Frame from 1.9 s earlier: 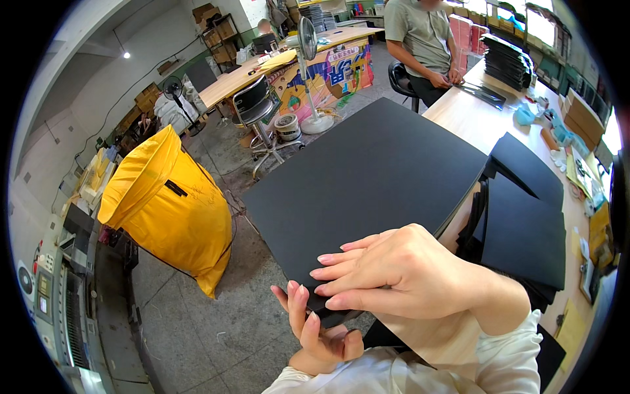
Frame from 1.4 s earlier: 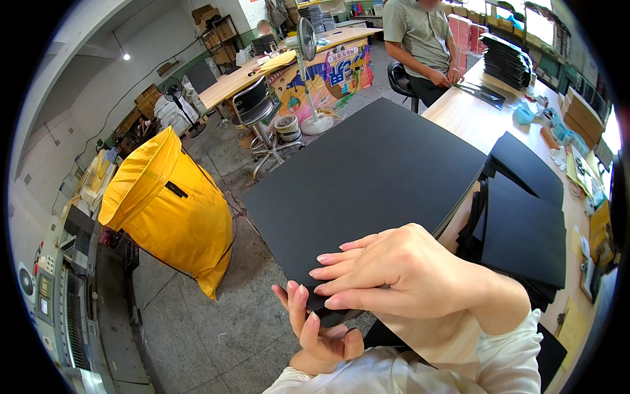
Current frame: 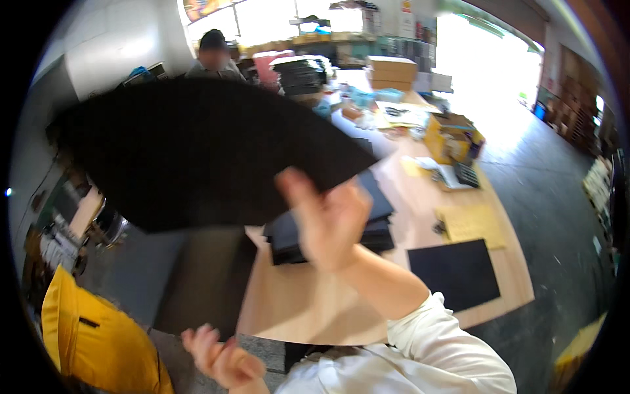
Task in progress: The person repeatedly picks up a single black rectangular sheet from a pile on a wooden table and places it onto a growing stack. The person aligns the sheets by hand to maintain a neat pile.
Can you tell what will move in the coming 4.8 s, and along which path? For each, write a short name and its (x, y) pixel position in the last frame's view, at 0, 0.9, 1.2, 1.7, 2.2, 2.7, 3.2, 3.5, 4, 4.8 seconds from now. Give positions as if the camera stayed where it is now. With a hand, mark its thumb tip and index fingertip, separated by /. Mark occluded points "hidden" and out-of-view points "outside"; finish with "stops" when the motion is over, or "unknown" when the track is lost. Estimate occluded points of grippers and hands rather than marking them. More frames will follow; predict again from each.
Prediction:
black rectangular sheet: (207, 153) (469, 273) (462, 272) (462, 264) stops
black rectangular sheet: (148, 276) (148, 276) (148, 276) (148, 276) (127, 261) (125, 252) stops
left hand: (246, 357)/(228, 335) (415, 310)/(420, 300) (419, 307)/(424, 294) (222, 340)/(206, 335) (170, 351)/(153, 333) (174, 340)/(143, 318) (176, 340)/(144, 319) (176, 340)/(143, 320) (177, 341)/(146, 327) (176, 344)/(151, 330)
right hand: (281, 194)/(278, 160) (450, 307)/(449, 295) (480, 276)/(479, 269) (337, 300)/(327, 293) (161, 326)/(148, 314) (149, 314)/(144, 311) stops

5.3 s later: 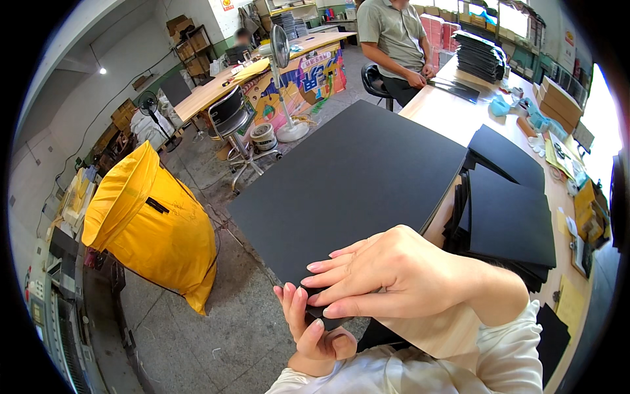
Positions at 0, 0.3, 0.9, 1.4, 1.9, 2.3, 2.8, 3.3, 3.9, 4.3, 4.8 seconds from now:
thin stack of black sheets: (552, 341) (552, 341) (552, 341) (552, 341) (553, 355) (541, 345) (552, 344) stops
black rectangular sheet: (346, 187) (347, 186) (365, 188) (576, 255) hidden (557, 353) (559, 341) stops
black rectangular sheet: hidden hidden hidden hidden (359, 184) (359, 184) (359, 184) (342, 195) (345, 194) (344, 188) (345, 187)
left hand: (335, 341)/(313, 318) (337, 338)/(316, 318) (340, 336)/(310, 310) (390, 386)/(371, 362) (509, 362)/(522, 351) (502, 375)/(516, 363) (493, 351)/(508, 345) (328, 346)/(304, 330) (346, 333)/(321, 313) (345, 342)/(311, 306) (346, 347)/(308, 315)

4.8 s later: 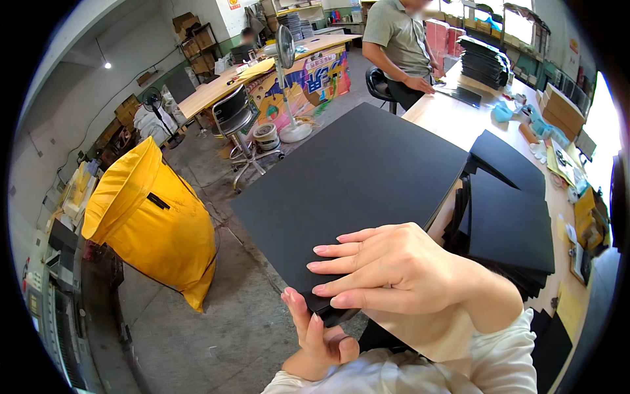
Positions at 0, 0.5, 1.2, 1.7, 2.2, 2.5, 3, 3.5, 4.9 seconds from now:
thin stack of black sheets: (549, 350) (549, 350) (549, 350) (549, 350) (549, 350) (549, 350) (549, 350) (549, 350) (535, 356)
black rectangular sheet: (348, 187) (352, 186) (352, 186) (352, 186) (352, 185) (354, 185) (352, 186) (372, 180) (543, 358)
left hand: (345, 346)/(308, 312) (346, 350)/(308, 313) (342, 349)/(307, 322) (332, 353)/(305, 321) (332, 352)/(305, 319) (332, 352)/(305, 320) (339, 347)/(310, 318) (340, 359)/(303, 292) (520, 340)/(523, 317)

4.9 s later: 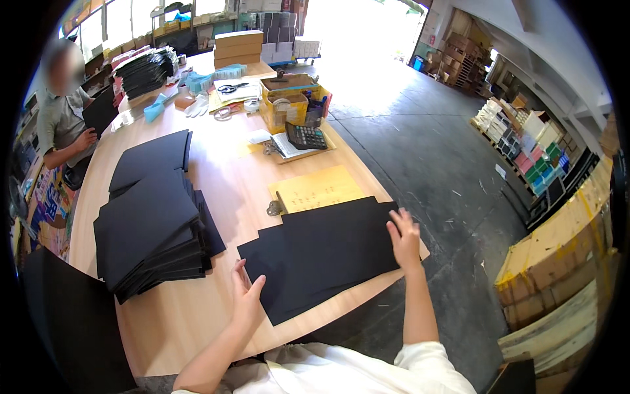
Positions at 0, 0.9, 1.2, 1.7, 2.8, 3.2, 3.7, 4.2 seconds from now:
thin stack of black sheets: (317, 260) (318, 274) (301, 259) (281, 263) (123, 227) stops
black rectangular sheet: (340, 246) (319, 274) (299, 259) (277, 264) hidden hidden hidden hidden
left hand: (262, 279)/(245, 259) (272, 275)/(247, 253) (232, 283)/(210, 260) (226, 304)/(206, 282) (97, 232)/(83, 210) unknown
right hand: (384, 229)/(391, 217) (367, 263)/(369, 240) (365, 264)/(377, 238) (334, 269)/(339, 242) (154, 211)/(137, 179) (66, 263)/(52, 250) unknown

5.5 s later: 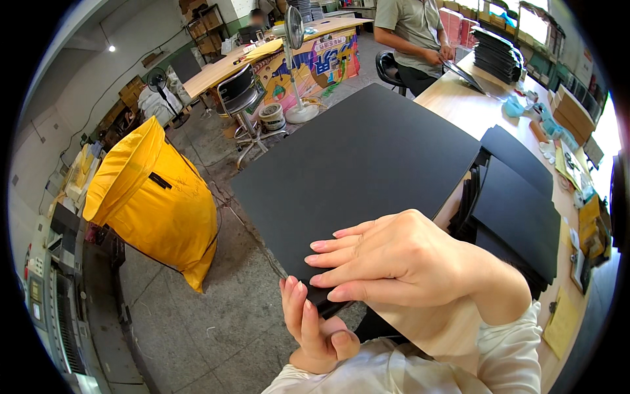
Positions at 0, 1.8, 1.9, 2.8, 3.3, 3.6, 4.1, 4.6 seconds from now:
black rectangular sheet: (354, 172) (361, 167) (362, 166) hidden hidden (540, 363) (547, 353) (547, 353)
black rectangular sheet: hidden hidden hidden (386, 195) (386, 195) (386, 195) (386, 195) (351, 178)
left hand: (337, 340)/(303, 299) (336, 339)/(306, 308) (336, 339)/(307, 308) (355, 373)/(328, 329) (484, 334)/(496, 320) (498, 345)/(512, 332) (361, 345)/(345, 331) (334, 333)/(303, 302)

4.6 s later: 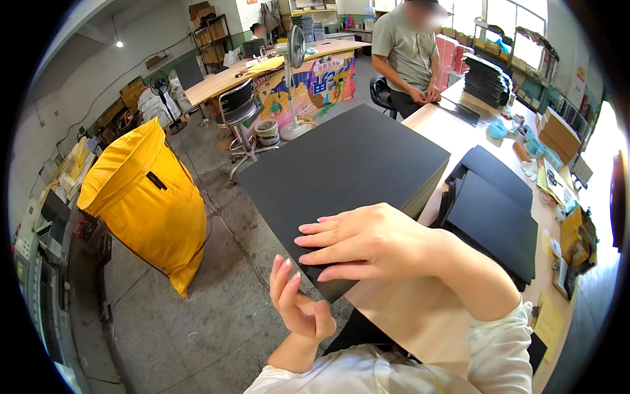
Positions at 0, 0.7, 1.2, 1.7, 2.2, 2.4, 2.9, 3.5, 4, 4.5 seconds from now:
black rectangular sheet: (340, 172) (343, 166) (343, 164) (344, 163) (347, 166) (371, 164) (551, 251) (527, 363) (540, 353) (540, 353)
left hand: (320, 305)/(295, 274) (325, 305)/(294, 265) (326, 306)/(298, 266) (327, 304)/(297, 268) (331, 305)/(297, 268) (325, 301)/(272, 262) (430, 325)/(438, 306) (485, 345)/(499, 336) (362, 350)/(357, 332) (299, 312)/(294, 283)
right hand: (327, 277)/(313, 257) (327, 256)/(313, 254) (326, 254)/(318, 258) (325, 253)/(322, 256) (329, 269)/(313, 254) (330, 260)/(304, 234) unknown

